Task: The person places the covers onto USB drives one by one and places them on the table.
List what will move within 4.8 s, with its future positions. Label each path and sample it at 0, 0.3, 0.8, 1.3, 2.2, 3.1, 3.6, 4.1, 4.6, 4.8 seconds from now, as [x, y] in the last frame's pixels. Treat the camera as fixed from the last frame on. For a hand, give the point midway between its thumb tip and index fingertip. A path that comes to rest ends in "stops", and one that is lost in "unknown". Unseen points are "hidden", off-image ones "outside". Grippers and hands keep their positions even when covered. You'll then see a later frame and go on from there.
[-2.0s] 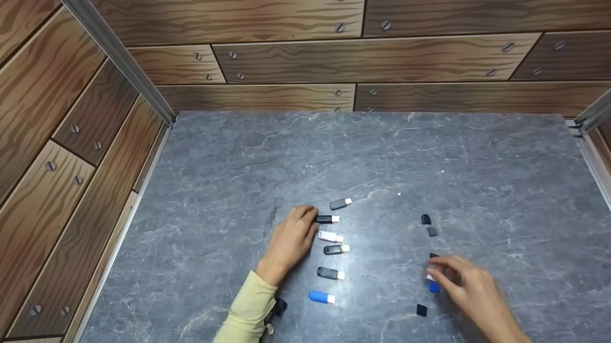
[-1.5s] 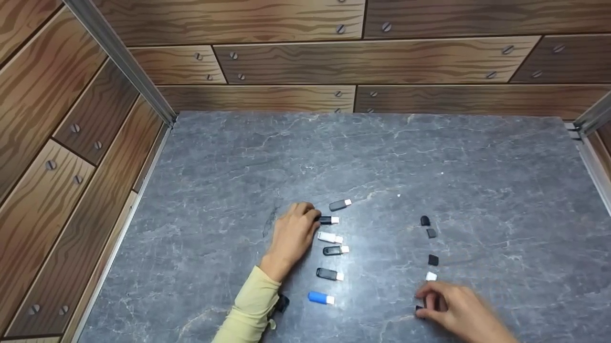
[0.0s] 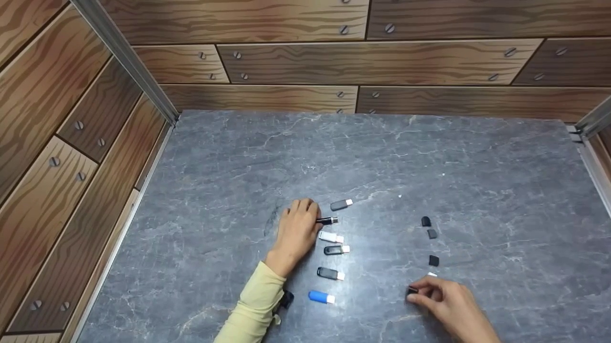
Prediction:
glossy black USB drive with silver band: [327, 221] [326, 220] [323, 216] [337, 228] [366, 261] [371, 272] [372, 275] [374, 276] [374, 269] [375, 265]
square black USB cap: [412, 291] [412, 279] [409, 273] [404, 274] [395, 272] [389, 275] [386, 277] [386, 278] [386, 272] [388, 269]
left hand: [328, 223] [328, 224] [327, 220] [344, 230] [367, 261] [372, 274] [372, 275] [374, 277] [376, 268] [378, 266]
right hand: [413, 294] [413, 281] [414, 272] [411, 273] [402, 274] [397, 275] [393, 277] [393, 278] [393, 273] [394, 270]

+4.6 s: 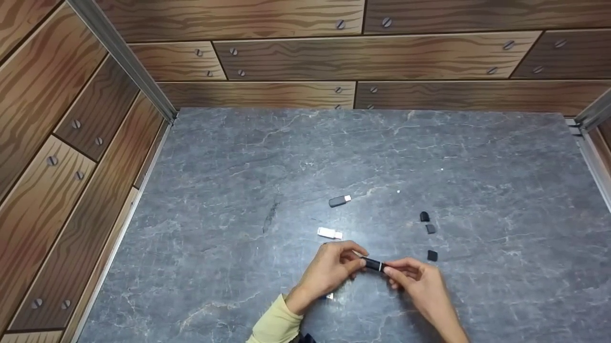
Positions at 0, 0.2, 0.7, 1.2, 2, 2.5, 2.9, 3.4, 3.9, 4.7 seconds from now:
glossy black USB drive with silver band: [372, 265] [374, 261] [371, 260] [368, 252] [372, 271] [374, 284] stops
square black USB cap: [385, 268] [386, 265] [384, 263] [380, 255] [383, 274] [386, 286] stops
left hand: [375, 263] [376, 261] [374, 261] [371, 252] [373, 271] [373, 283] [374, 283] [368, 273] [345, 277] [329, 295]
right hand: [392, 268] [393, 265] [391, 262] [388, 256] [391, 277] [393, 291] [392, 288] [400, 283] [416, 286] [436, 289]

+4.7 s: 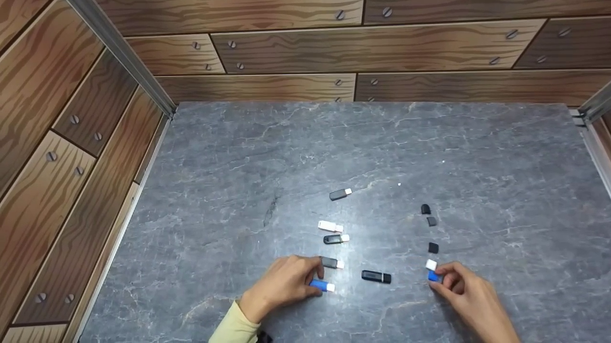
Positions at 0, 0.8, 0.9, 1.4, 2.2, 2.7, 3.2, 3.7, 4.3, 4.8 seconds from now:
blue USB drive: [321, 285] [322, 283] [323, 281] [328, 275] [340, 277] [357, 282] [363, 284] [366, 286] stops
blue USB cap: [433, 276] [434, 276] [434, 275] [433, 277] [402, 282] [388, 285] [383, 287] stops
left hand: [330, 287] [327, 285] [329, 284] [335, 278] [347, 278] [361, 282] [367, 285] [370, 288] stops
right hand: [437, 281] [439, 280] [439, 280] [437, 281] [407, 284] [395, 286] [390, 288] stops

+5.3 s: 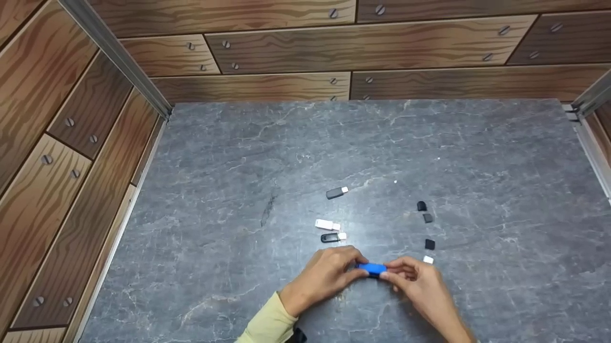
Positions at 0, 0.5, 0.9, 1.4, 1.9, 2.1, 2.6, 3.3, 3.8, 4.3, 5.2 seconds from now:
left hand: [375, 269] [375, 262] [373, 259] [374, 260] [368, 254] [352, 248] [335, 256] [333, 263] [331, 262] [331, 261] [334, 256]
right hand: [388, 271] [391, 265] [389, 261] [390, 262] [391, 261] [393, 261] [398, 264] [428, 255] [440, 247] [436, 247] [434, 248]

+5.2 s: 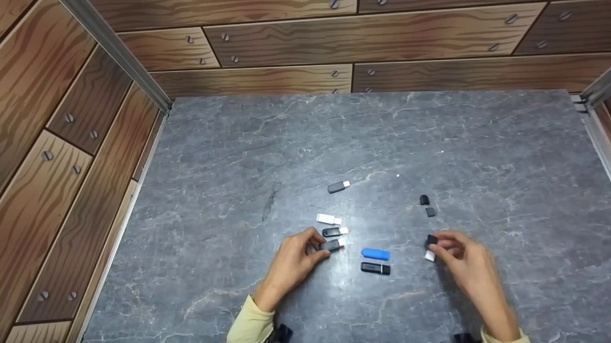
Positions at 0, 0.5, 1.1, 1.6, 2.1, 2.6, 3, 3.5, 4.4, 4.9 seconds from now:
matte black USB drive: [331, 246] [345, 251] [364, 257] [366, 261] [369, 262] [369, 264] [370, 263] [372, 262] stops
matte black USB cap: [432, 241] [408, 250] [387, 260] [386, 264] [382, 264] [382, 266] [384, 265] [385, 263] stops
left hand: [336, 250] [349, 254] [364, 260] [366, 262] [370, 264] [371, 266] [373, 265] [374, 264] stops
right hand: [437, 243] [414, 255] [395, 264] [391, 267] [388, 268] [388, 268] [390, 268] [391, 265] stops

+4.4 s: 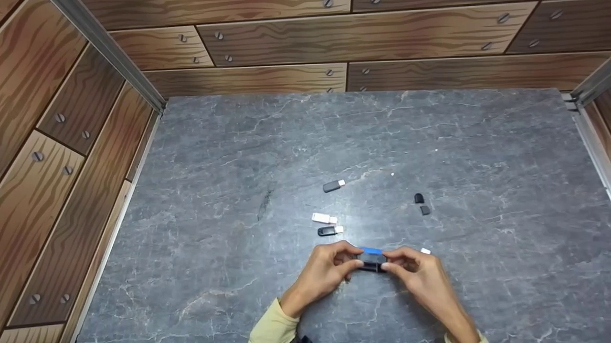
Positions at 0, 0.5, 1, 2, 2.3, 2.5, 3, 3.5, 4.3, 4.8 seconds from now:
matte black USB drive: [369, 258] [369, 257] [372, 242] [369, 238] stops
matte black USB cap: [382, 259] [382, 258] [385, 243] [383, 240] stops
left hand: [372, 261] [372, 259] [375, 243] [365, 234] [342, 227] [339, 232] [336, 234] stops
right hand: [388, 263] [388, 260] [391, 245] [388, 242] [389, 241] [391, 241] [418, 226] [431, 212] [427, 200] [424, 201]

